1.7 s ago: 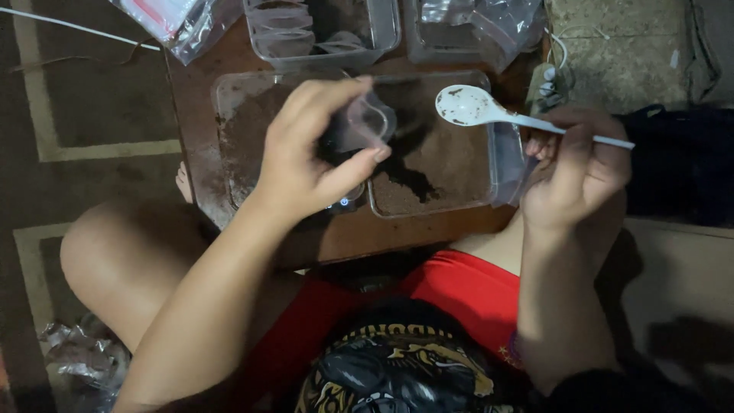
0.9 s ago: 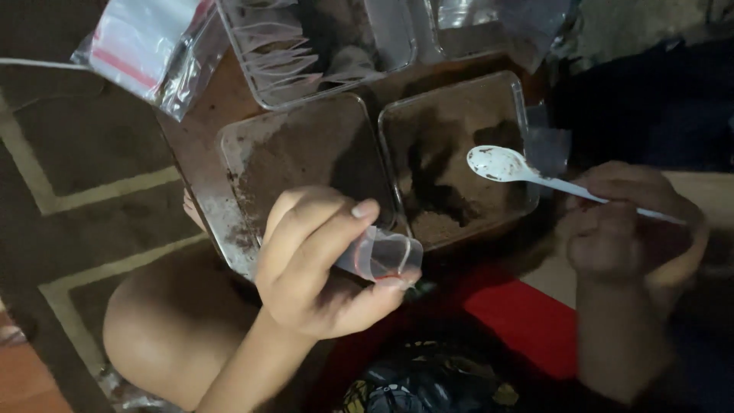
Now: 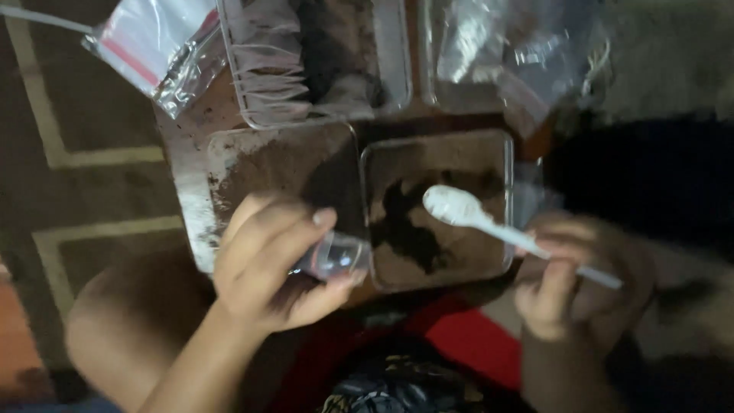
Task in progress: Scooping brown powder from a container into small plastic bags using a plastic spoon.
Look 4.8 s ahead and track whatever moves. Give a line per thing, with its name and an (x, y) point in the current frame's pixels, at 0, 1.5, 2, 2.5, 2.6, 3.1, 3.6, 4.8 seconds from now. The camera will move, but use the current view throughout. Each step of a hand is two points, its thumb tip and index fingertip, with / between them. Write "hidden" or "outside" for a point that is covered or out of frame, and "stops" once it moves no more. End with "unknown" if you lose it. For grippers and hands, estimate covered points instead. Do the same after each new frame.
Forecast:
white plastic spoon: (502, 232) (475, 180) (464, 178) (457, 177) (455, 179) (457, 178) (482, 173) (480, 176)
small clear zip bag: (335, 258) (321, 245) (328, 318) (337, 344) (313, 305) (249, 280) (265, 216) (271, 204)
left hand: (353, 275)/(326, 219) (310, 267)/(311, 200) (333, 332)/(328, 258) (311, 342)/(343, 277) (283, 306)/(291, 247) (263, 272)/(265, 250) (274, 206)/(275, 191) (304, 194)/(274, 176)
right hand: (562, 267)/(539, 250) (527, 170)/(503, 165) (506, 160)/(484, 158) (499, 158)/(478, 158) (497, 160)/(476, 160) (500, 161)/(480, 157) (525, 158)/(499, 156) (519, 160)/(493, 158)

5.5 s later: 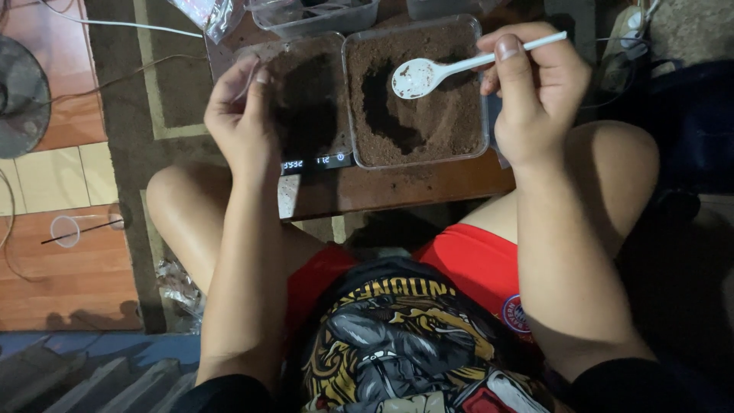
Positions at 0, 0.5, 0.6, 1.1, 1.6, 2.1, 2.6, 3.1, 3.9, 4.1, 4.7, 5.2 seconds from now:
white plastic spoon: (463, 64) (466, 55) (464, 52) (488, 44) (425, 89) (402, 89) (389, 102) (400, 86) (388, 96) (387, 89) (413, 92) (461, 77)
small clear zip bag: (247, 87) (226, 99) (208, 101) (202, 83) (246, 95) (259, 89) (260, 88) (268, 89) (267, 90) (266, 89) (267, 92) (290, 106)
left hand: (263, 73)/(256, 61) (188, 95)/(173, 59) (173, 88)/(175, 40) (166, 88)/(215, 59) (250, 116)/(246, 65) (266, 110)/(258, 57) (278, 106)/(252, 59) (285, 107)/(262, 60) (282, 109)/(264, 61) (281, 110)/(264, 59) (282, 112)/(262, 58) (313, 119)/(291, 74)
right hand: (508, 41)/(486, 45) (513, 31)/(493, 38) (514, 28)/(501, 30) (549, 39)/(538, 38) (446, 107)/(454, 98) (419, 98)/(420, 95) (405, 109)/(399, 108) (418, 96)/(407, 92) (407, 103)/(400, 101) (405, 103)/(394, 99) (435, 94)/(432, 89) (508, 62)/(495, 65)

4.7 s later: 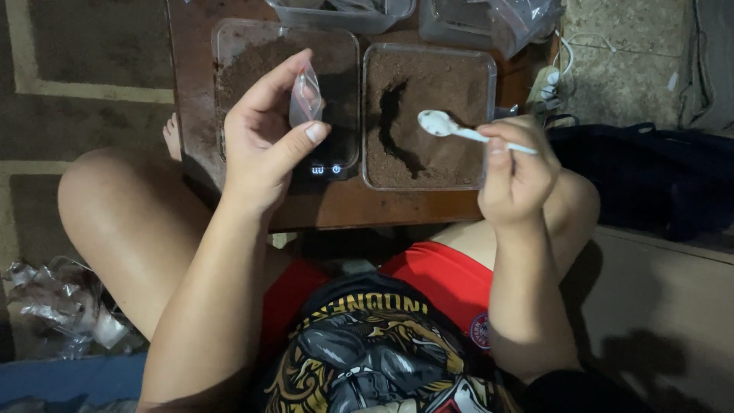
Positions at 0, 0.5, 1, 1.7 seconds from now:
white plastic spoon: (468, 133) (488, 120) (462, 137) (487, 127)
small clear zip bag: (306, 99) (332, 120) (357, 136) (350, 128)
left hand: (324, 126)/(303, 57) (358, 141)/(340, 85) (380, 162)/(369, 101) (377, 159)/(350, 85)
right hand: (500, 143)/(482, 133) (540, 119)/(521, 116) (516, 142)/(505, 142) (526, 136)/(509, 132)

